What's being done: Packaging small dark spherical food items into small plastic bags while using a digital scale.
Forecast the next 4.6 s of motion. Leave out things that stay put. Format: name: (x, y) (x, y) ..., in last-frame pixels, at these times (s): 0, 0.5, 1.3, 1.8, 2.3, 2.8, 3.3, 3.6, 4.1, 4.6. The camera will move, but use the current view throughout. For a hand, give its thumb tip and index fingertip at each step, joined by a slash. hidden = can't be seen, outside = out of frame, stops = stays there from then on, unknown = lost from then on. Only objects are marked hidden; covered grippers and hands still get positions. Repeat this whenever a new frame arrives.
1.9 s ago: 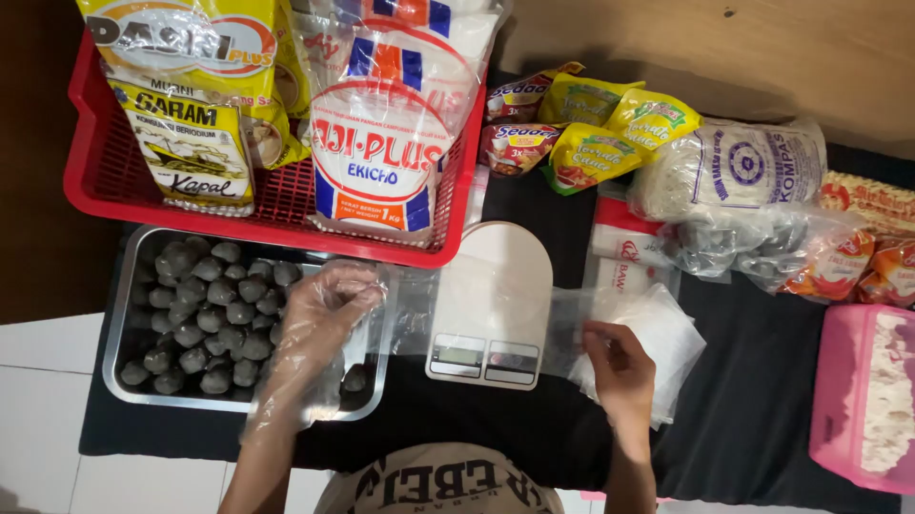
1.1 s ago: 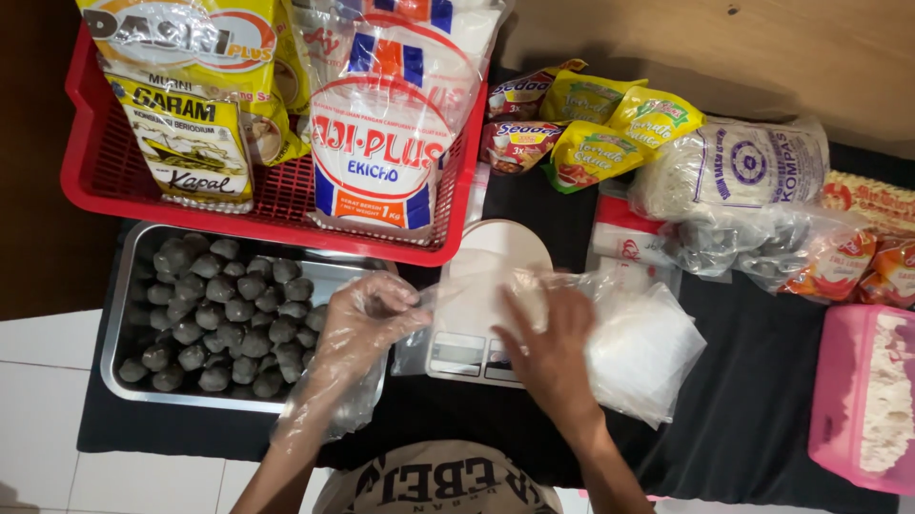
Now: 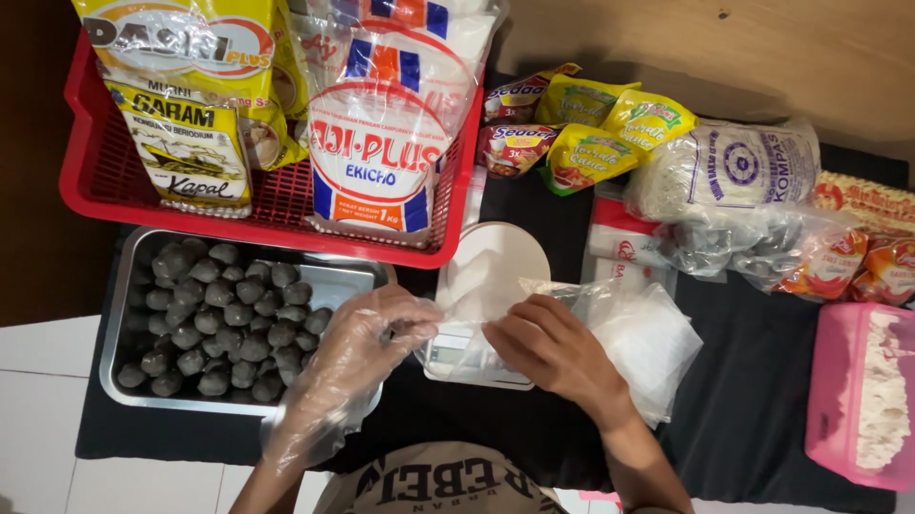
small clear plastic bag: (479, 326) (479, 345) (518, 388) (524, 409) (531, 403) (531, 405) (540, 412) (546, 401) (540, 395) (527, 362)
left hand: (436, 325)/(439, 317) (450, 329)/(454, 307) (455, 389)/(492, 359) (502, 414)/(495, 390) (394, 359)/(431, 319) (460, 407)/(486, 394) (472, 419)/(524, 388) (491, 456)/(490, 427) (458, 411)/(475, 394) (493, 318)/(494, 318)
right hand: (495, 331)/(490, 335) (495, 378)/(486, 374) (532, 388)/(545, 372) (583, 463)/(582, 427) (604, 393)/(591, 402) (617, 401)/(607, 401) (634, 445)/(641, 439) (642, 408)/(621, 413) (644, 416)/(609, 400) (589, 348)/(614, 355)

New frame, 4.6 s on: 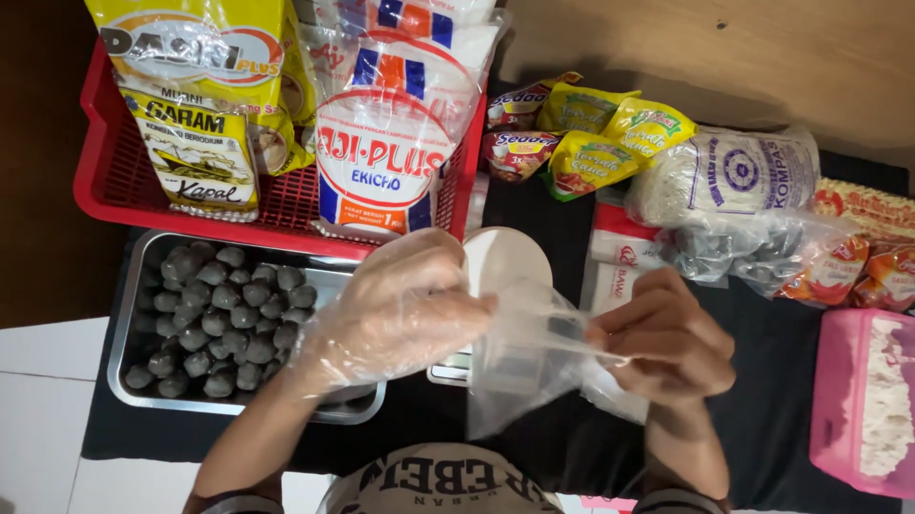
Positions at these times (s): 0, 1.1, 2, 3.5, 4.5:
small clear plastic bag: (526, 357) (536, 357) (527, 377) (530, 385) (543, 318)
left hand: (493, 313)/(494, 312) (471, 341)/(518, 314) (460, 373)/(498, 361) (459, 386)/(464, 378) (489, 300)/(488, 260)
right hand: (587, 344)/(612, 350) (579, 360)/(579, 342) (633, 376)/(575, 383) (624, 402)/(610, 400) (594, 340)/(600, 372)

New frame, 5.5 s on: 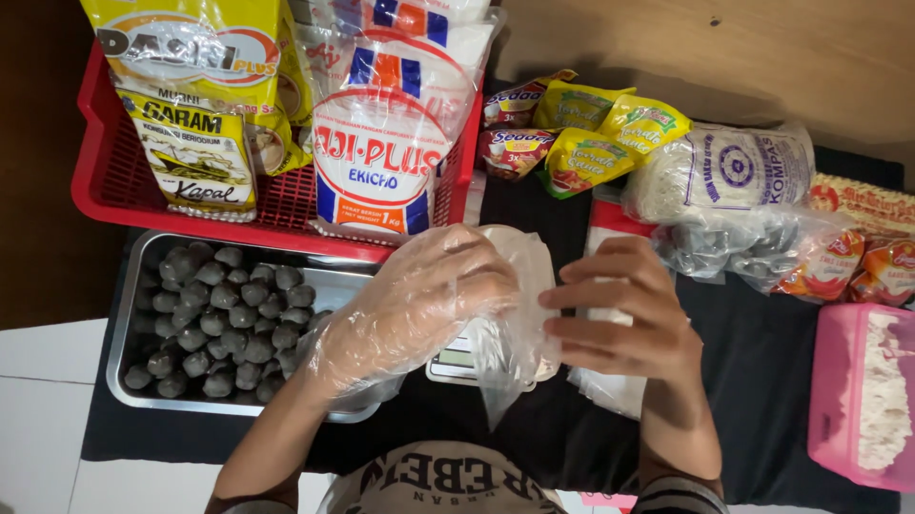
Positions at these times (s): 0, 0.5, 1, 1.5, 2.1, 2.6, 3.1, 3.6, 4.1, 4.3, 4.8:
small clear plastic bag: (518, 326) (536, 316) (511, 376) (494, 402) (516, 427) (509, 420) (527, 386) (509, 340) (533, 335) (536, 302) (526, 314)
left hand: (498, 311)/(508, 301) (499, 326)/(494, 297) (501, 356)/(535, 347) (485, 371)/(492, 359) (467, 425)/(474, 413) (473, 395)/(485, 388) (479, 343)/(490, 340) (480, 279)/(474, 287) (504, 290)/(490, 291) (504, 317)/(510, 247) (504, 337)/(524, 327)
right hand: (542, 350)/(546, 326) (564, 302)/(578, 343) (594, 376)/(554, 357) (590, 366)/(565, 381) (594, 424)/(599, 417) (576, 415)/(567, 408) (578, 365)/(580, 381) (577, 293)/(580, 296) (574, 311)/(571, 332) (578, 323)/(581, 352) (583, 363)/(538, 329)

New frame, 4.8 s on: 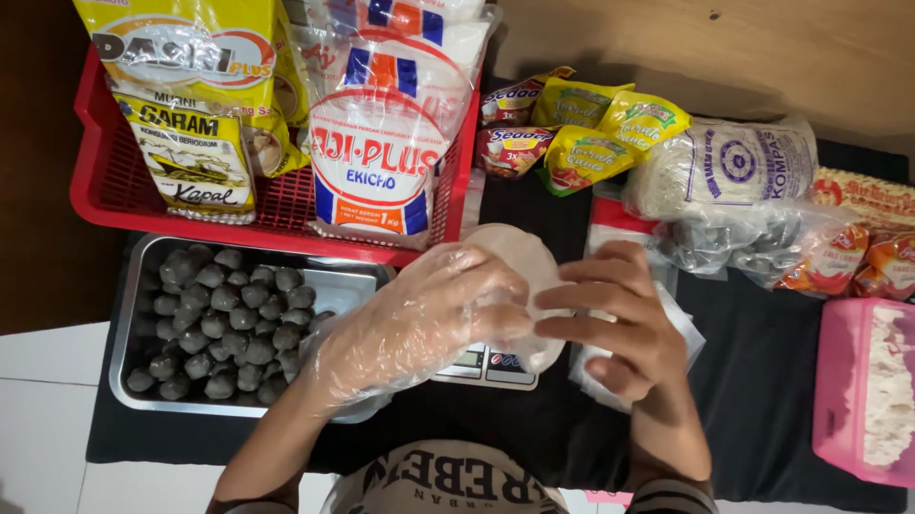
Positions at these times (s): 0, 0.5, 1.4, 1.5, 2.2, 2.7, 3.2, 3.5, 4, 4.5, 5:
small clear plastic bag: (523, 314) (520, 342) (519, 368) (525, 383) (527, 394) (524, 374) (526, 324) (523, 316) (539, 313) (530, 350) (519, 342)
left hand: (501, 338)/(521, 328) (474, 378)/(475, 354) (458, 355)/(486, 326) (468, 374)/(472, 369) (454, 394)/(470, 398) (465, 349)/(475, 357) (471, 307)/(485, 299) (473, 277)/(467, 284) (477, 290)/(487, 260) (492, 390)/(515, 360) (502, 354)/(513, 330)
right hand: (581, 364)/(536, 329) (600, 364)/(563, 361) (583, 399)/(595, 393) (597, 401)/(604, 397) (591, 420)/(605, 406) (571, 392)/(586, 385) (571, 320)/(577, 321) (577, 299)/(583, 299) (593, 328)/(597, 347) (557, 289)/(568, 296) (550, 343)/(522, 321)

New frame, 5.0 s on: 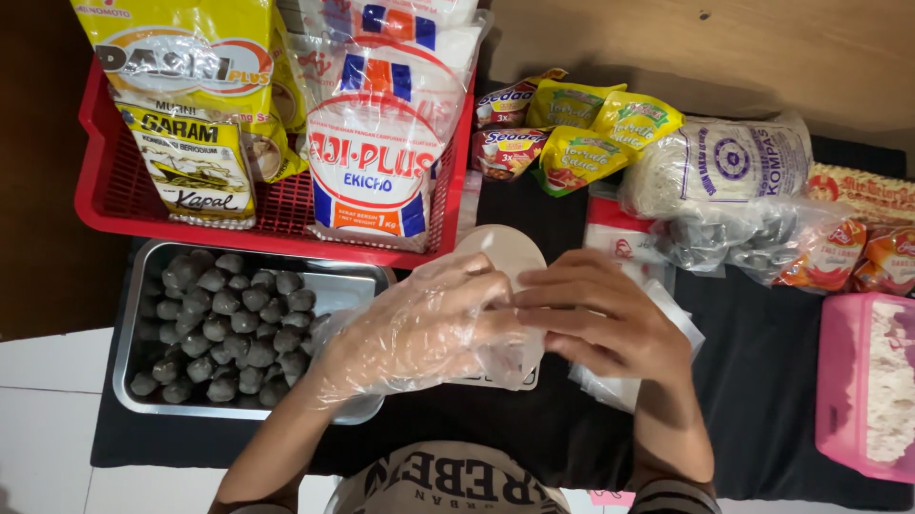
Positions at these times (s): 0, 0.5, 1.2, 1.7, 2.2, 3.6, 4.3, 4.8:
small clear plastic bag: (515, 340) (493, 390) (486, 391) (493, 414) (509, 390) (515, 286) (504, 291) (525, 301)
left hand: (499, 352)/(509, 328) (507, 390)/(475, 367) (476, 353)/(490, 343) (463, 378)/(474, 379) (460, 369)/(462, 358) (494, 292)/(489, 273) (468, 279)/(490, 244) (477, 322)/(507, 271)
right hand: (545, 340)/(517, 318) (562, 371)/(559, 362) (563, 382)/(562, 370) (564, 378)/(569, 383) (556, 365)/(553, 363) (550, 271)/(570, 242) (529, 301)/(534, 273) (587, 295)/(553, 289)

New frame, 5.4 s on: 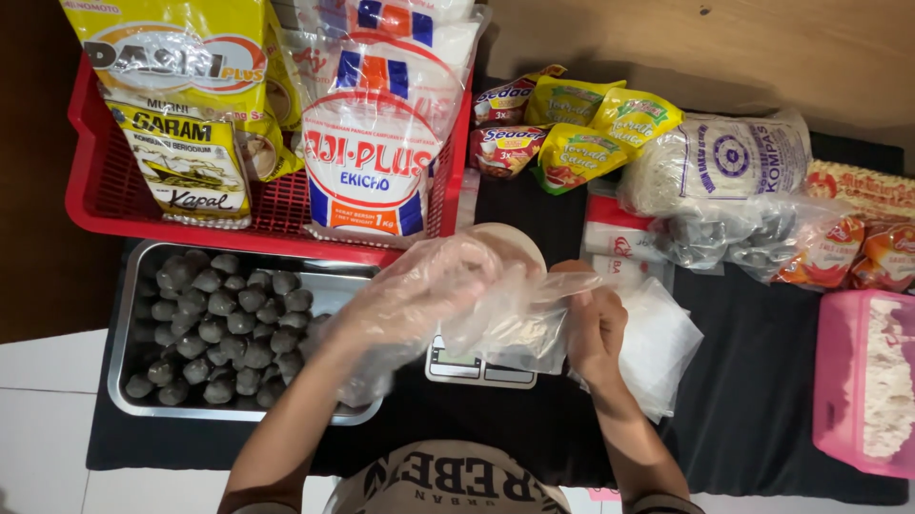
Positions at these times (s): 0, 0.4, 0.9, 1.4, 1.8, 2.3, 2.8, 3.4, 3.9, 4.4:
small clear plastic bag: (520, 311) (512, 318) (514, 308) (510, 279) (497, 274) (503, 283) (514, 284) (532, 281) (532, 270) (541, 286)
left hand: (475, 289)/(490, 276) (494, 296)/(511, 284) (492, 275)/(513, 268) (491, 264)/(507, 236) (488, 273)/(504, 236) (483, 267)/(493, 226) (490, 293)/(511, 238) (501, 284)/(517, 231) (505, 292)/(512, 275) (501, 286)/(521, 285)
right hand: (567, 271)/(562, 322) (576, 291)/(550, 319) (583, 279)/(554, 294) (543, 262)/(576, 226) (516, 294)/(504, 299) (533, 298)/(536, 294) (539, 300)/(550, 284) (516, 334)/(571, 209) (482, 318)/(528, 212) (505, 351)/(518, 232)

